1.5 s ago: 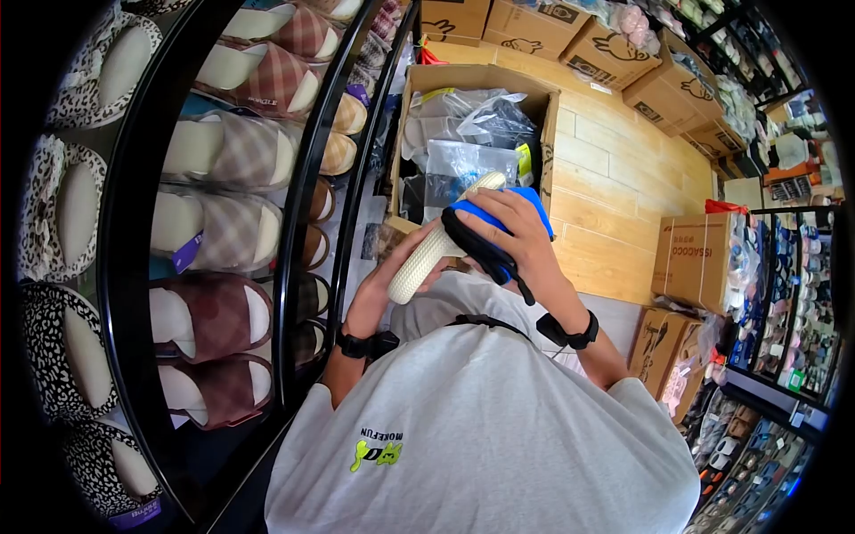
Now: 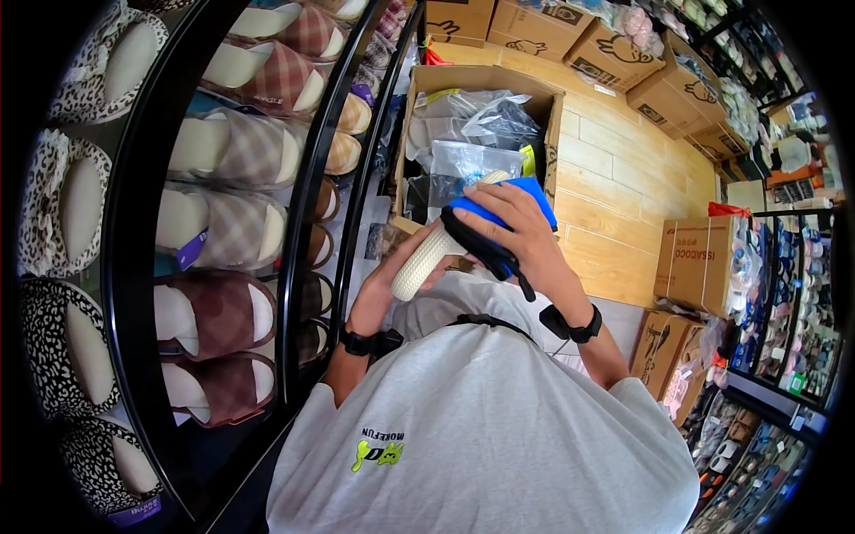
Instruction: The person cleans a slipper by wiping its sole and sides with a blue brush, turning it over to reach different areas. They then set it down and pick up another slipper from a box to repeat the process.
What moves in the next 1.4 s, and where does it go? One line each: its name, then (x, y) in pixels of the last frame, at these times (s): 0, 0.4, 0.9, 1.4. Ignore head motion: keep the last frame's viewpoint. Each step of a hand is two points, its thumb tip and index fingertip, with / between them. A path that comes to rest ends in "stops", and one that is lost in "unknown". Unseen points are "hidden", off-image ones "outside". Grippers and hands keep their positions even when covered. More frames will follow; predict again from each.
right hand: (486, 242)/(454, 211) (486, 242)/(468, 198) (484, 240)/(464, 200) (488, 241)/(460, 206)

